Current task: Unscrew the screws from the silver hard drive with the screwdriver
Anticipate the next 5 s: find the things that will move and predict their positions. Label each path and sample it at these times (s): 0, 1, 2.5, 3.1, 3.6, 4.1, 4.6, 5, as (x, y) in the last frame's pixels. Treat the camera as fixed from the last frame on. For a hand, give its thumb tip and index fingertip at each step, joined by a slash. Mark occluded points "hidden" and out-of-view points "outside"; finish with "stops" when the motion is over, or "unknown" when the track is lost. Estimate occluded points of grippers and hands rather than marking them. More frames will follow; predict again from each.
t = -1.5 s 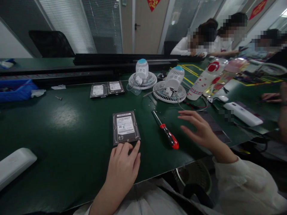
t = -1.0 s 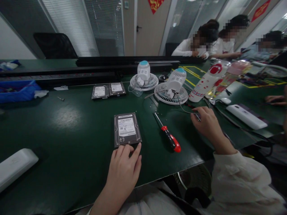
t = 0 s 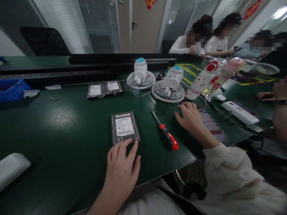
tiny metal screw: hidden (160, 110) (114, 145) stops
left hand: (135, 154)/(138, 142) (128, 151)/(128, 139) (114, 153)/(116, 148) (113, 153)/(115, 145) stops
right hand: (175, 113)/(175, 109) (160, 110)/(160, 112) (113, 145)/(114, 146) (116, 145)/(115, 147) (117, 146)/(116, 148) (118, 146)/(116, 147) (135, 131)/(129, 130) (173, 133)/(158, 132)

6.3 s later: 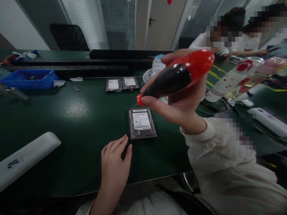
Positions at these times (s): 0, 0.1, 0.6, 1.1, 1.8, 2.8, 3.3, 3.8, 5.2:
red and black screwdriver: (173, 80) (161, 76) (141, 96) (136, 98) (133, 97) (135, 97) (138, 97) (141, 97) (138, 97)
right hand: (137, 101)/(151, 58) (137, 99)/(149, 61) (130, 109)/(136, 87) (127, 111)/(130, 90) (127, 115)/(127, 89) (129, 110)/(130, 89) (130, 113)/(135, 89) (133, 112)/(133, 88) (135, 110)/(134, 88)

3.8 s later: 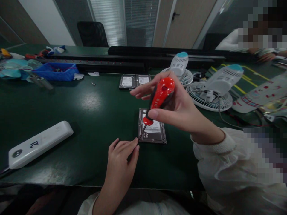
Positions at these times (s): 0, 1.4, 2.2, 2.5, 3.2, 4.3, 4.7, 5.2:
right hand: (146, 116)/(149, 88) (149, 114)/(150, 88) (148, 114)/(151, 92) (149, 112)/(147, 91) (150, 113)/(144, 89) (148, 117)/(145, 89) (148, 120)/(145, 90) (152, 118)/(145, 88)

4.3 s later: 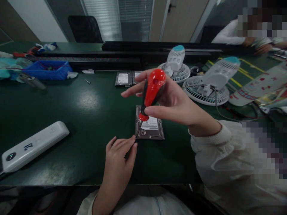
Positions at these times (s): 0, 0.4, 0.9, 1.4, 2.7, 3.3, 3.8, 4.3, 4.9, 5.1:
right hand: (142, 113)/(138, 85) (143, 117)/(138, 86) (146, 114)/(138, 83) (147, 111)/(141, 82) (146, 106)/(138, 82) (141, 103)/(141, 83) (142, 106)/(148, 81) (144, 107)/(147, 83) (146, 105)/(141, 83) (145, 103)/(145, 84)

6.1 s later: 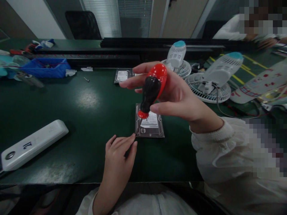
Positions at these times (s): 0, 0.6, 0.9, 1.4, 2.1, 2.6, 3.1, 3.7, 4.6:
red and black screwdriver: (152, 90) (158, 93) (156, 92) (155, 90) (154, 90) (148, 88) (158, 92) (154, 89) (157, 91)
right hand: (145, 112)/(137, 77) (146, 114)/(138, 80) (142, 108)/(144, 87) (140, 110)/(144, 85) (147, 103)/(141, 81) (151, 100)/(146, 76) (151, 105)/(152, 80) (145, 110)/(136, 77) (149, 98)/(146, 77)

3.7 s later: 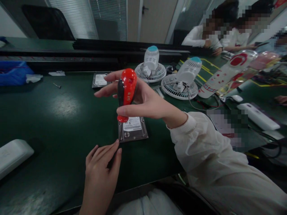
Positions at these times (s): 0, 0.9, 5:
right hand: (118, 116)/(107, 82) (119, 104)/(117, 82) (117, 109)/(110, 74)

